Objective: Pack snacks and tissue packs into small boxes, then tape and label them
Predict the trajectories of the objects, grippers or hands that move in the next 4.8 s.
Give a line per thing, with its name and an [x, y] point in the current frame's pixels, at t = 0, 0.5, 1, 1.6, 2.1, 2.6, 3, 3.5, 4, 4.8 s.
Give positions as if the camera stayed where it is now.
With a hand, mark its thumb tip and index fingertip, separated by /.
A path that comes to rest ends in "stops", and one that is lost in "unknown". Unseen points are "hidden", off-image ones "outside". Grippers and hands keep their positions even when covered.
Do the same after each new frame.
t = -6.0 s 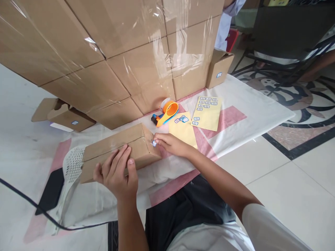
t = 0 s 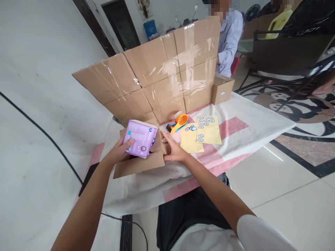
small cardboard box: [142, 155] [141, 154] [144, 148] [143, 148] [145, 149] [148, 147] [140, 150] [143, 152] stops
purple tissue pack: [140, 138] [142, 139] [124, 140] [141, 148] hidden hidden hidden hidden hidden hidden
orange and blue tape dispenser: [179, 123] [179, 123] [179, 123] [179, 123] [179, 123] [178, 120] [185, 120] [213, 124] [223, 125] [179, 123]
strip of clear tape: hidden hidden hidden hidden hidden hidden hidden hidden [192, 156] [165, 148]
left hand: [132, 136]/[134, 130] [137, 141]/[138, 136] [120, 146]/[115, 136] [109, 153]/[119, 146] [125, 149]/[113, 136] [147, 156]/[141, 145] [166, 144]/[164, 136] [200, 152]/[199, 150] [193, 160]/[188, 161] [159, 162]/[154, 165]
right hand: [161, 159]/[161, 130] [160, 160]/[161, 131] [162, 158]/[160, 132] [164, 156]/[159, 135] [158, 142]/[155, 127] [174, 120]/[176, 122] [184, 126]/[186, 130] [214, 127]/[219, 136] [224, 115]/[217, 126] [165, 143]/[169, 148]

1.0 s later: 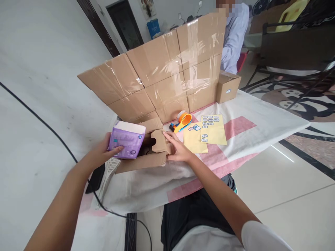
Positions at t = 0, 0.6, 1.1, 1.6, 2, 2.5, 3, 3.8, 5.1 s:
purple tissue pack: [127, 140] [144, 148] hidden hidden hidden hidden hidden hidden hidden
orange and blue tape dispenser: [182, 122] [182, 122] [182, 122] [181, 120] [188, 120] [218, 124] [228, 125] [182, 122] [182, 122]
strip of clear tape: hidden hidden hidden hidden hidden hidden [195, 156] [167, 148] [143, 143]
left hand: [123, 146]/[118, 136] [112, 152]/[123, 146] [129, 148]/[117, 136] [150, 156]/[144, 145] [168, 144]/[167, 136] [204, 153]/[203, 151] [197, 161]/[191, 162] [162, 163]/[157, 165] [153, 150]/[149, 139]
right hand: [165, 158]/[162, 132] [166, 156]/[161, 135] [160, 142]/[158, 127] [176, 120]/[179, 122] [187, 125]/[189, 130] [219, 127]/[223, 137] [230, 114]/[221, 125] [167, 143]/[171, 148] [189, 119]/[191, 119]

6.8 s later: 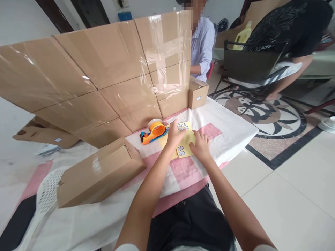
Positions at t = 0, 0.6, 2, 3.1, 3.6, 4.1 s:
small cardboard box: [99, 174] [99, 174] [99, 174] [99, 174] [114, 167] [102, 174]
yellow sheet of labels: [185, 139] [189, 144] [191, 172] [190, 137] stops
small blue and white label: hidden hidden [190, 148] [175, 158] [153, 148] [125, 157]
left hand: [185, 129]/[181, 119] [184, 126]/[182, 127] [194, 151]/[195, 144] [173, 155]/[167, 148] [119, 173]/[101, 156] [93, 202]/[85, 177]
right hand: [192, 143]/[193, 131] [192, 131]/[194, 136] [196, 150]/[204, 157] [190, 142]/[189, 140] [155, 147]/[158, 151] [126, 155]/[130, 159]

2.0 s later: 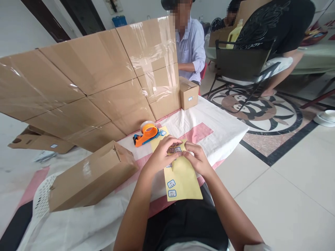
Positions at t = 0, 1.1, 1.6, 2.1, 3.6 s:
small cardboard box: [92, 176] [92, 176] [105, 170] [94, 178] [97, 181]
yellow sheet of labels: [181, 172] [182, 138] stops
small blue and white label: [177, 149] [162, 159] [143, 151] [116, 160] [107, 198]
left hand: [181, 152]/[182, 145] [160, 157]/[155, 150] [108, 176]/[90, 160] [83, 205]/[76, 182] [96, 195]/[90, 178]
right hand: [182, 150]/[191, 158] [178, 143]/[177, 141] [146, 149]/[148, 154] [117, 158]/[120, 162] [113, 193]/[120, 208]

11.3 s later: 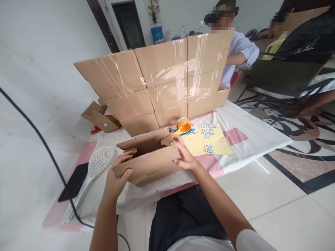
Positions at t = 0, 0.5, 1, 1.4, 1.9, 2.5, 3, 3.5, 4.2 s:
orange and blue tape dispenser: [181, 128] [181, 128] [181, 126] [205, 127] [222, 143] [212, 145] [209, 145] [183, 126] [183, 126]
strip of clear tape: hidden hidden hidden hidden hidden [205, 159] [203, 160] [187, 166] [156, 145]
left hand: [132, 167]/[132, 156] [131, 164]/[139, 155] [154, 168]/[148, 154] [175, 160]/[171, 149] [208, 156]/[211, 163] [206, 167]/[199, 168] [205, 164]/[199, 167] [187, 164]/[182, 171] [134, 168]/[128, 156]
right hand: [173, 162]/[167, 146] [173, 161]/[167, 142] [176, 128]/[179, 129] [206, 134]/[205, 141] [218, 150]/[220, 158] [217, 137]/[219, 149] [212, 132]/[213, 141] [189, 131]/[190, 135] [156, 144]/[159, 148]

